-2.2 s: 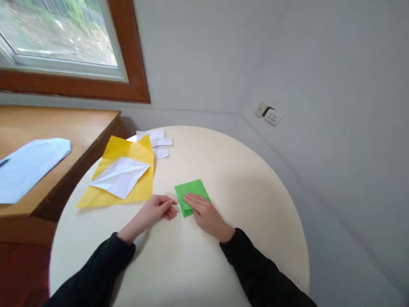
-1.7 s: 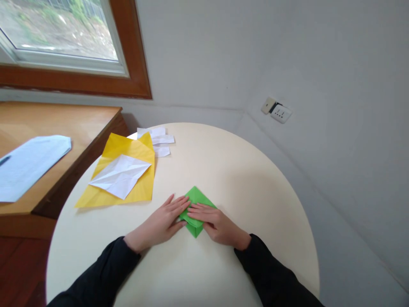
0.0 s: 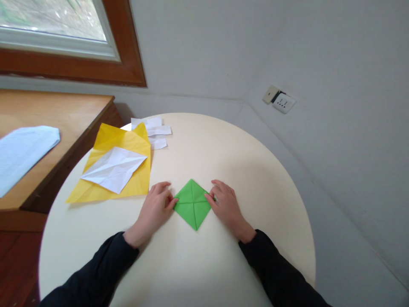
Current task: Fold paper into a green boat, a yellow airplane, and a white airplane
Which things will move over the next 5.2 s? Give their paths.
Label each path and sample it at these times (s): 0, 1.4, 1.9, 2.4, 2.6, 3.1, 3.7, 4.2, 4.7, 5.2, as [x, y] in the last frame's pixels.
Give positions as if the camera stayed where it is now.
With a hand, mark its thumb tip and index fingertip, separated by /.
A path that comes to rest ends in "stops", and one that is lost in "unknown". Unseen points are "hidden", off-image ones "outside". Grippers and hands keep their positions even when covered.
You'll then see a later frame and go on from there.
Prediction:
green origami paper: [194, 204] [195, 204] [195, 203] [193, 202] [193, 202] [193, 200] [194, 193] [195, 202] [195, 205] [197, 207]
left hand: [175, 198]/[171, 204] [183, 207]/[198, 201] [179, 207]/[196, 199] [184, 200]/[194, 194] [184, 199]/[194, 193] [184, 198]/[193, 191] [175, 200]/[191, 193] [187, 204]/[189, 210] [188, 204]/[192, 202] [182, 204]/[192, 198]
right hand: [207, 194]/[210, 201] [214, 195]/[216, 199] [210, 199]/[206, 196] [202, 219]/[197, 197] [199, 229]/[193, 199] [196, 224]/[185, 206] [204, 218]/[203, 193] [213, 199]/[209, 192] [207, 200]/[207, 205] [211, 201]/[206, 199]

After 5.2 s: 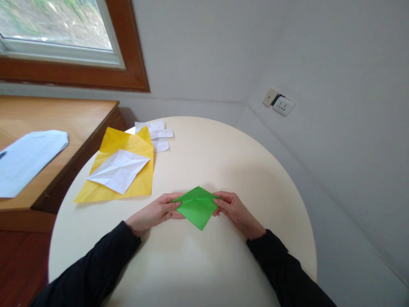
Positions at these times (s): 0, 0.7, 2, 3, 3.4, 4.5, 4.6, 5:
green origami paper: [199, 206] [197, 202] [190, 200] [185, 199] [187, 203] [189, 204] [187, 205] [187, 210]
left hand: [184, 204]/[193, 198] [178, 195]/[174, 190] [188, 205]/[187, 195] [181, 205]/[182, 205] [182, 212]/[184, 210] [194, 225]/[181, 182] [195, 220]/[181, 184] [181, 208]/[182, 183]
right hand: [212, 201]/[207, 199] [217, 200]/[213, 204] [206, 200]/[211, 192] [198, 202]/[195, 202] [195, 206]/[194, 203] [193, 210]/[185, 206] [191, 210]/[183, 207] [194, 205]/[189, 197]

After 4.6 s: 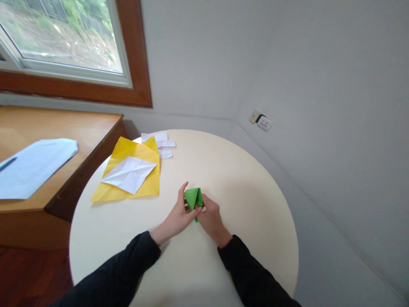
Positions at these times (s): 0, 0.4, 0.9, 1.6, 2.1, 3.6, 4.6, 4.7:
left hand: [202, 209]/[188, 182] [189, 202]/[188, 182] [183, 203]/[195, 188] [194, 203]/[199, 194] [194, 200]/[198, 198] [185, 199]/[189, 180] [193, 204]/[197, 197] [193, 203]/[194, 196]
right hand: [197, 203]/[191, 200] [199, 199]/[194, 193] [202, 201]/[198, 192] [206, 199]/[200, 193] [201, 200]/[198, 198] [205, 200]/[202, 190] [203, 203]/[200, 199] [204, 201]/[201, 199]

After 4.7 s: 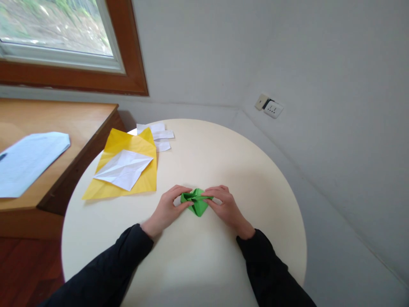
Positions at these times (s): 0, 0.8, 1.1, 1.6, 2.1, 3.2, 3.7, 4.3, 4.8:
green origami paper: [197, 201] [197, 203] [198, 201] [196, 198] [195, 196] [249, 168] stops
left hand: [192, 201]/[193, 193] [196, 203]/[198, 195] [191, 197]/[195, 192] [181, 197]/[190, 199] [182, 199]/[186, 179] [177, 197]/[178, 199] [145, 182]/[142, 187] [96, 173]/[98, 165] [99, 180]/[107, 179]
right hand: [204, 198]/[201, 196] [200, 199]/[198, 192] [207, 198]/[204, 183] [213, 198]/[200, 194] [210, 200]/[198, 187] [255, 168]/[258, 166] [260, 164]/[262, 157] [169, 153]/[167, 152] [147, 153]/[151, 150]

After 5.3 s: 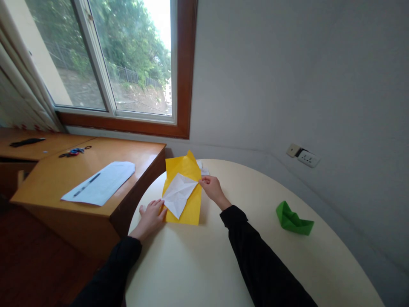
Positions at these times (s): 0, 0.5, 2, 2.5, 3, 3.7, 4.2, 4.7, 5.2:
yellow paper sheet: [182, 191] [202, 194] [225, 230] [225, 230] [226, 236] [228, 246] [229, 245] [230, 241] [228, 242]
creased white paper: [178, 194] [191, 186] [191, 176] stops
left hand: [165, 208]/[166, 203] [175, 201]/[182, 197] [212, 134]/[209, 131] [288, 113]/[286, 118] unknown
right hand: [199, 181]/[201, 185] [222, 182]/[223, 186] [246, 253]/[254, 272] [254, 271]/[266, 292] [263, 170]/[269, 175] [232, 223]/[232, 223] [258, 284]/[243, 252] [252, 263]/[247, 243] [255, 250]/[250, 230]

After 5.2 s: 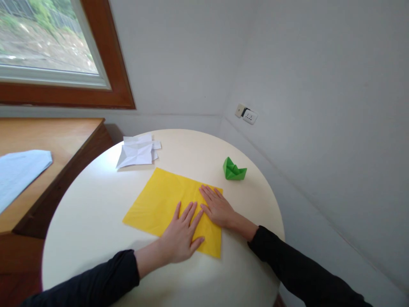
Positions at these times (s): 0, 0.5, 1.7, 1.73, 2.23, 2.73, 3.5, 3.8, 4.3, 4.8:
yellow paper sheet: [177, 207] [178, 209] [192, 198] stops
right hand: [201, 205]/[199, 190] [189, 203]/[191, 187] [195, 203]/[194, 191] [195, 203]/[194, 190] [198, 187]/[198, 176] [199, 186]/[199, 175] unknown

